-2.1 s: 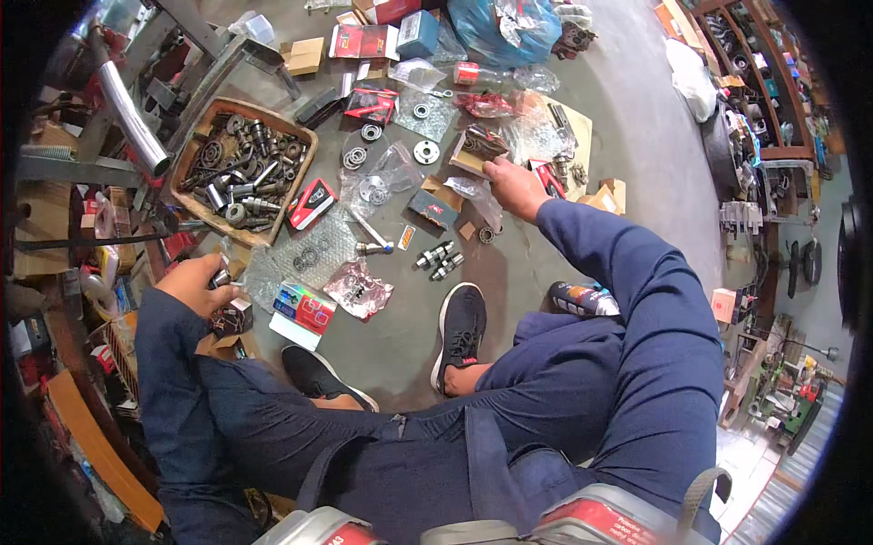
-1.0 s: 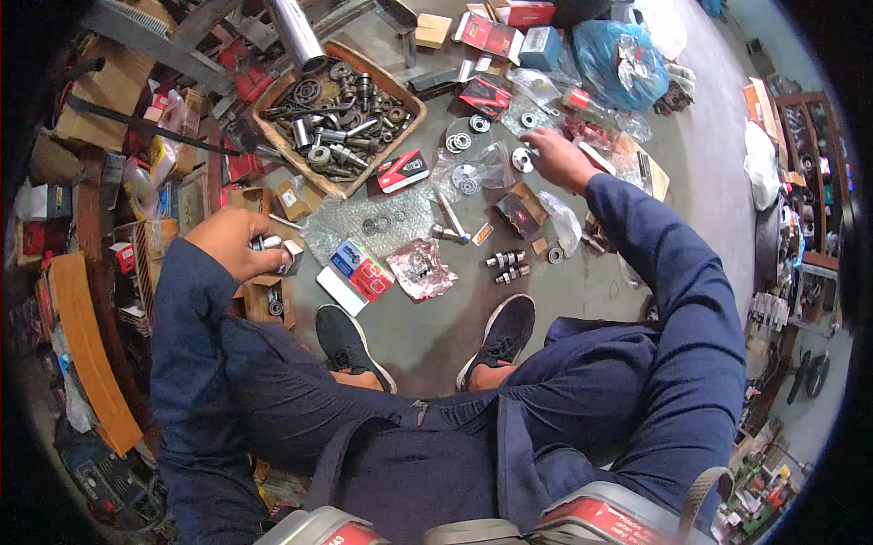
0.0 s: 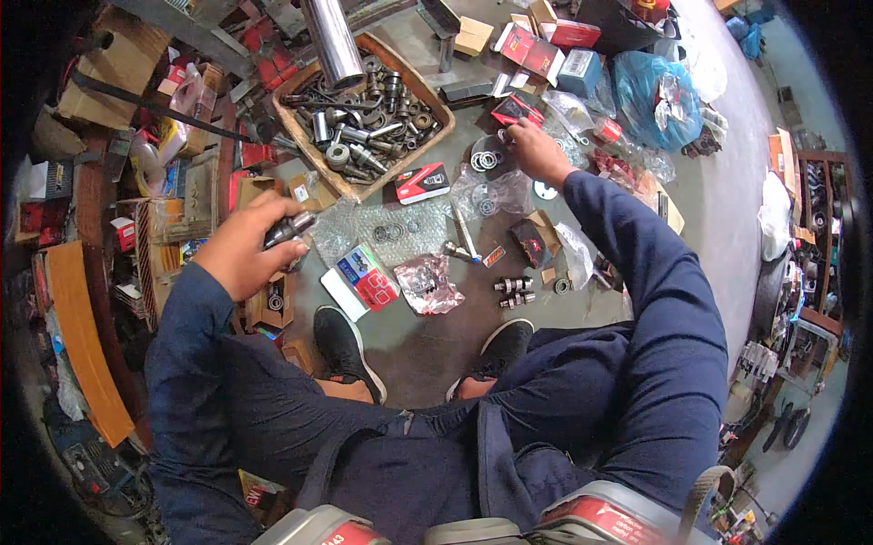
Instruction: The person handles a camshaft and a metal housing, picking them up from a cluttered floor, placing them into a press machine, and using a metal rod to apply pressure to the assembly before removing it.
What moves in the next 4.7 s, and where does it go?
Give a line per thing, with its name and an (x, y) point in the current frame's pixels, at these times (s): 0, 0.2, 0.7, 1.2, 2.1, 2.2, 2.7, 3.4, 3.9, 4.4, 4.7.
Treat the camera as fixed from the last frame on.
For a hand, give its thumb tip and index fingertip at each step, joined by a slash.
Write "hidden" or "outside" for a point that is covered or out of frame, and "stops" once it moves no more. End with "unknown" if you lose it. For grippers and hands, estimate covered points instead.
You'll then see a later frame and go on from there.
short steel camshaft: (289, 229) (311, 207) (356, 192) (331, 193) (172, 304) (166, 305) (203, 229) (229, 187) (218, 240) (225, 251) (227, 251)
steel ball bearing: (505, 136) (485, 133) (385, 192) (409, 162) (522, 143) (518, 150) (557, 150) (569, 170) (533, 160) (528, 153) (512, 167)
left hand: (300, 246)/(298, 214) (328, 219)/(320, 188) (374, 212)/(362, 176) (355, 203)/(345, 166) (137, 258)/(164, 245) (135, 260)/(159, 248) (175, 194)/(206, 178) (205, 156)/(245, 152) (180, 205)/(212, 200) (194, 214)/(227, 208) (198, 219)/(227, 210)
right hand: (512, 143)/(512, 136) (489, 149)/(487, 143) (413, 203)/(390, 154) (438, 179)/(427, 134) (534, 143)/(531, 142) (532, 148)/(529, 149) (567, 152)/(558, 146) (574, 181)/(570, 179) (544, 166)/(542, 164) (531, 168)/(535, 151) (521, 177)/(518, 166)

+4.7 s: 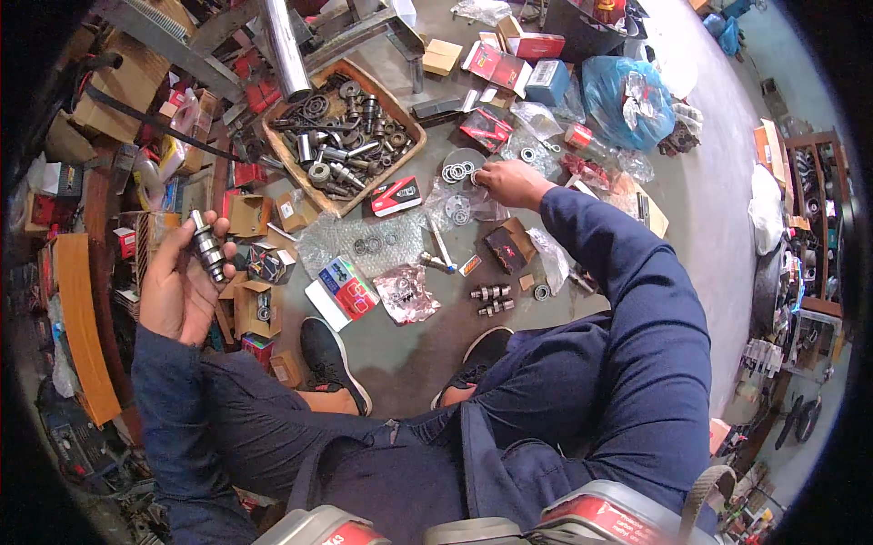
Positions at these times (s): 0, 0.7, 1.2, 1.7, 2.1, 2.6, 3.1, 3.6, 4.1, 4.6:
short steel camshaft: (207, 248) (209, 269) (220, 265) (234, 254) (261, 208) (283, 185) (266, 164) (263, 139) (259, 158) (310, 140)
steel ball bearing: hidden hidden hidden hidden hidden hidden hidden hidden (405, 179) (327, 133)
red, black and white parts box: (396, 196) (396, 193) (394, 199) (377, 206) (380, 204) (376, 207) (380, 202) (408, 191) (395, 194) (399, 198)
left hand: (184, 218)/(209, 213) (184, 242)/(208, 235) (195, 238)/(221, 231) (214, 213)/(240, 220) (244, 171)/(265, 182) (267, 152)/(286, 168) (251, 128)/(282, 136) (247, 115)/(279, 107) (258, 123)/(281, 129) (303, 156)/(301, 136)
right hand: (490, 187)/(487, 177) (411, 182)/(407, 170) (418, 177)/(410, 167) (399, 211)/(394, 204) (391, 199)/(395, 193) (374, 197)/(389, 183) (397, 184)/(402, 180) (416, 184)/(421, 183) (415, 181)/(421, 176) (340, 120)/(322, 113)

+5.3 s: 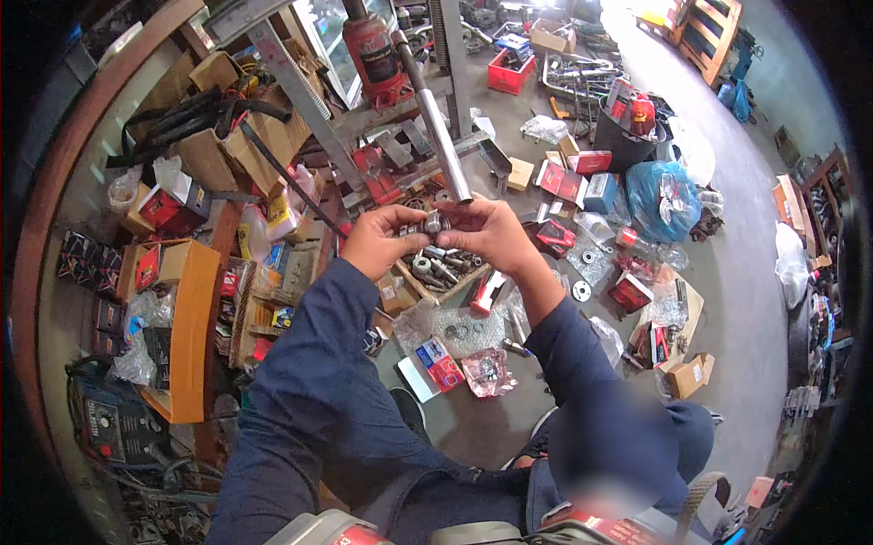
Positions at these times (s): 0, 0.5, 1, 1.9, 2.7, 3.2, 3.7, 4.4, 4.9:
short steel camshaft: (415, 228) (387, 214) (377, 168) (365, 137) (406, 136) hidden hidden (413, 137) (411, 137)
steel ball bearing: (434, 222) (405, 205) (391, 170) hidden hidden hidden hidden hidden hidden
long chrome jack handle rod: (441, 140) (441, 140) (441, 140) (441, 140) (441, 140) (441, 140) (441, 140) (441, 140) (455, 129)
left hand: (427, 239)/(426, 216) (393, 224)/(391, 204) (393, 175)/(386, 153) (385, 136)/(373, 128) (412, 136)/(401, 115) (427, 140)/(420, 126) (424, 133)/(414, 125) (399, 141)/(393, 128) (422, 142)/(403, 126)
right hand: (443, 237)/(437, 208) (407, 214)/(405, 199) (402, 162)/(381, 189) (459, 168)/(449, 172) (469, 186)/(463, 187) (415, 90)/(399, 107) (402, 86)/(414, 100) (460, 156)/(462, 164) (474, 179)/(501, 154)

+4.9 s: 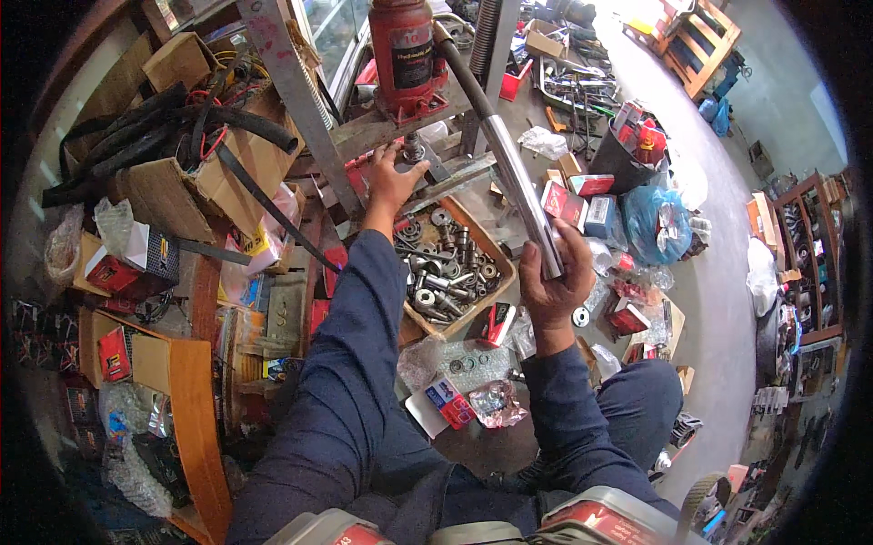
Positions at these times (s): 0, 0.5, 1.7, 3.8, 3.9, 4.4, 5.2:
long chrome jack handle rod: (518, 184) (508, 183) (546, 118) outside (466, 152) (457, 192) (479, 127)
right hand: (527, 241)/(562, 217) (523, 241)/(533, 211) (555, 163)/(575, 141) (530, 105)/(558, 77) (491, 222)/(501, 206) (489, 242)/(497, 234) (497, 185)/(519, 179)

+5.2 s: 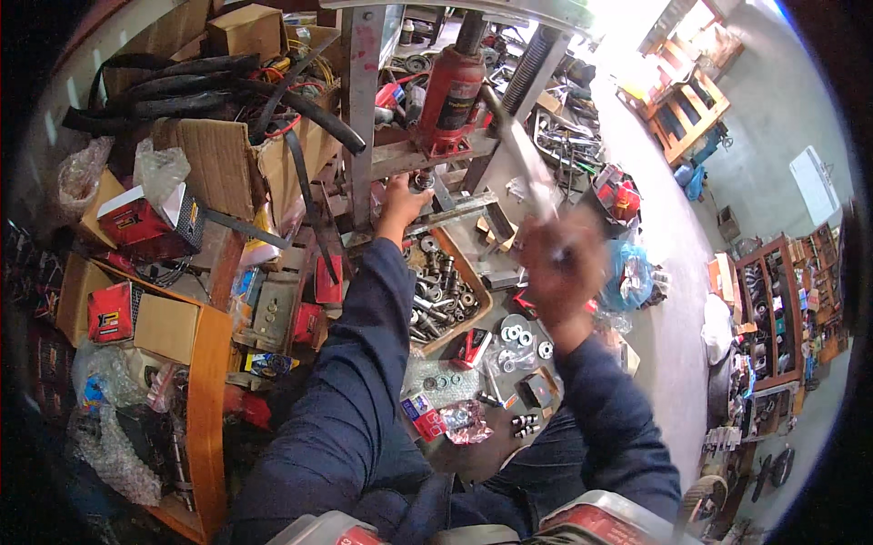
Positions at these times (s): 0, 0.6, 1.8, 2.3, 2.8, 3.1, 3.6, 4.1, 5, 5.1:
short steel camshaft: (420, 181) (427, 183) (420, 180) (425, 183) (420, 179) (426, 181) (432, 182) (424, 176) (538, 229) (553, 237)
long chrome jack handle rod: (533, 177) (522, 211) (511, 206) (517, 224) (530, 197) (516, 200) (514, 214) (544, 209) stops
left hand: (437, 188)/(419, 167) (436, 192)/(415, 172) (432, 184)/(410, 166) (435, 190)/(420, 169) (427, 187)/(404, 170) (438, 187)/(420, 170) (443, 186)/(426, 172) (444, 177)/(427, 158) (424, 178)/(420, 167) (445, 184)/(444, 173)
right hand: (528, 221)/(546, 219) (524, 252)/(534, 250) (519, 249)/(528, 238) (503, 271)/(516, 261) (531, 230)/(543, 218) (516, 249)/(531, 232) (518, 269)/(536, 262) (479, 215)/(512, 195) (446, 142)/(452, 149) (452, 151)/(457, 158)

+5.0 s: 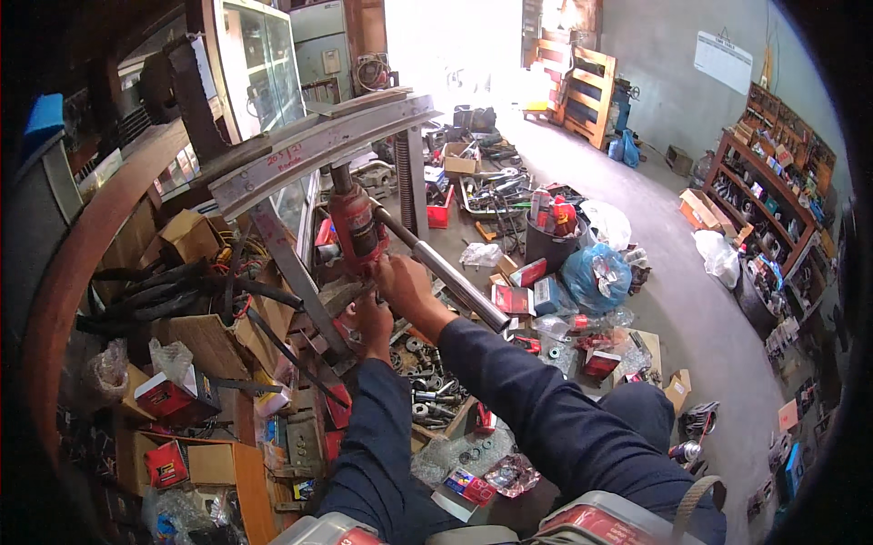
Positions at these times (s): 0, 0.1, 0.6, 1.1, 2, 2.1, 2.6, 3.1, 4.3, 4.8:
short steel camshaft: (485, 291) (499, 291) (577, 290) (680, 352) (651, 380) stops
left hand: (384, 292)/(377, 284) (401, 290)/(396, 281) (584, 306)/(580, 276) (690, 413)/(693, 364) (669, 433)/(653, 407) (672, 448)/(655, 405) (668, 439)/(670, 399) (671, 460)/(687, 449) (653, 441)/(669, 432) (649, 439)/(666, 435)
right hand: (377, 260)/(386, 263) (388, 264)/(396, 267) (582, 281)/(570, 282) (681, 342)/(674, 346) (656, 378)/(654, 375) (676, 371)/(655, 377) (700, 396)/(673, 406) (683, 394)/(679, 381) unknown

